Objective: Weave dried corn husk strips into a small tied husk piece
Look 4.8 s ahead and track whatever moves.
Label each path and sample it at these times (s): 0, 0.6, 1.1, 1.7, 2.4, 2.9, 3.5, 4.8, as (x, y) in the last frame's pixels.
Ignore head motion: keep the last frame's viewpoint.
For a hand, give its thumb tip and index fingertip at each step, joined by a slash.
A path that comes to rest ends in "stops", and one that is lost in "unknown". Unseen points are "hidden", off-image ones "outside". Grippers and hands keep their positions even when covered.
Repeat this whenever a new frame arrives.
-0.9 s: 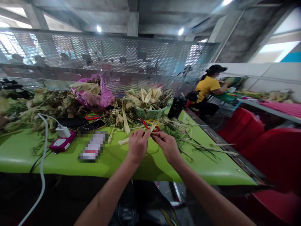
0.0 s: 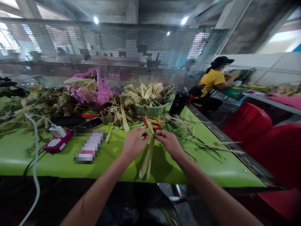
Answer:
pale corn husk strip bundle: (151, 146) (147, 151) (146, 153) (146, 153) (146, 153) (146, 151) stops
left hand: (149, 135)/(147, 138) (149, 131)/(149, 132) (148, 134)/(147, 134) (148, 133)/(146, 132) (145, 135)/(147, 132) (145, 132)/(149, 131) (145, 132)/(148, 132) (145, 127)/(144, 129)
right hand: (155, 135)/(155, 138) (153, 132)/(154, 136) (154, 124)/(154, 129) (151, 134)/(151, 135) (152, 135)/(150, 135) (152, 132)/(148, 129) (153, 132)/(152, 131) (155, 130)/(157, 131)

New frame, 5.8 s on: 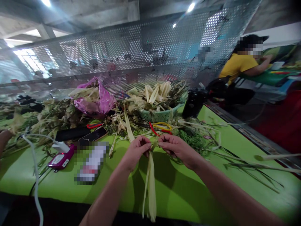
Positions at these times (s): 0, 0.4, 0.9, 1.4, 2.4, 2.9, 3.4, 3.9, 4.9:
pale corn husk strip bundle: (151, 178) (153, 178) (154, 176) (155, 176) (154, 175) (155, 174) (155, 174) (151, 166) (152, 172)
left hand: (153, 143)/(149, 143) (157, 147)/(154, 147) (154, 143)/(151, 144) (154, 142)/(151, 143) (149, 146)/(153, 143) (154, 145)/(153, 146) (153, 145)/(156, 143) (145, 137)/(143, 139) (152, 142)/(150, 141)
right hand: (158, 142)/(161, 145) (157, 141)/(161, 144) (164, 134)/(165, 134) (155, 145)/(154, 144) (158, 145)/(157, 147) (158, 144)/(158, 145) (157, 143)/(158, 146) (156, 145)/(158, 147) (150, 150)/(152, 150)

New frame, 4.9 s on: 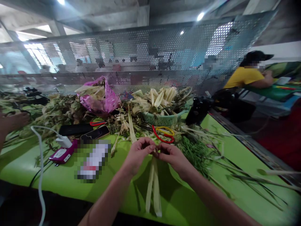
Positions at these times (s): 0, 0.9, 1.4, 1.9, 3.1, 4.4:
pale corn husk strip bundle: (154, 176) (151, 160) (159, 164) (152, 149) (136, 144) (133, 143)
left hand: (156, 145)/(154, 144) (160, 152)/(159, 151) (172, 154)/(168, 153) (158, 135)/(156, 141) (138, 126)/(138, 132) (134, 123)/(135, 130)

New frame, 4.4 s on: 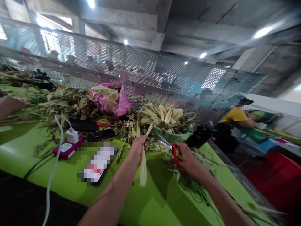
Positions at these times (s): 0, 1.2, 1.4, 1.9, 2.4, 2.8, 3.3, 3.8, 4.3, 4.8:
pale corn husk strip bundle: (143, 153) (146, 155) (146, 155) (145, 150) (150, 152) (149, 151) (157, 143) (158, 126) (161, 129) (171, 138)
scissors with red and yellow handles: (172, 149) (164, 152) (163, 152) (170, 150) (179, 153) stops
left hand: (148, 134)/(147, 141) (152, 137)/(150, 142) (152, 138)/(150, 142) (147, 134)/(146, 138) (153, 138)/(151, 140) (150, 136)/(148, 137) unknown
right hand: (173, 157)/(173, 145) (164, 156)/(163, 146) (163, 156)/(162, 149) (174, 154)/(170, 145) (156, 142)/(154, 142) (162, 144)/(162, 148) (170, 154)/(165, 150) (176, 156)/(175, 141) (186, 156)/(182, 148) (174, 140)/(175, 137)

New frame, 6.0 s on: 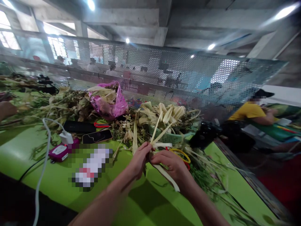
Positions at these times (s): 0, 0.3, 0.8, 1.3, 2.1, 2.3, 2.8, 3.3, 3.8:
pale corn husk strip bundle: (155, 146) (160, 146) (159, 145) (159, 147) (165, 153) (167, 159) (163, 154) (157, 164) (157, 150)
left hand: (152, 145)/(153, 150) (159, 149)/(158, 154) (157, 148)/(160, 152) (158, 148)/(159, 152) (164, 155)/(165, 159) (166, 163)/(170, 163) (165, 158)/(162, 160) (163, 158)/(157, 159) (160, 150)/(160, 156)
right hand: (155, 163)/(152, 164) (167, 148)/(166, 139) (167, 149)/(166, 139) (163, 152)/(163, 147) (168, 146)/(167, 150) (167, 149)/(169, 151) (168, 149)/(167, 147) (157, 159)/(154, 160) (170, 149)/(168, 147)

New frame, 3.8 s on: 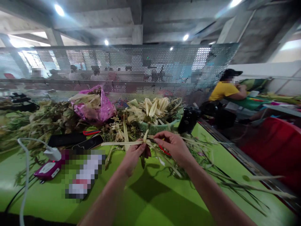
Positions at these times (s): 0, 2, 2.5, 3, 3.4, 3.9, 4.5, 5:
left hand: (146, 142)/(148, 148) (143, 139)/(146, 143) (143, 145)/(143, 148) (146, 143)/(144, 145) (143, 142)/(146, 144) (141, 140)/(143, 146) (146, 143)/(146, 145) (137, 138)/(139, 139)
right hand: (155, 139)/(154, 138) (148, 148)/(144, 147) (143, 157)/(138, 155) (145, 152)/(143, 148) (150, 144)/(148, 142) (145, 150)/(142, 150) (148, 141)/(151, 141) (146, 146)/(145, 144)

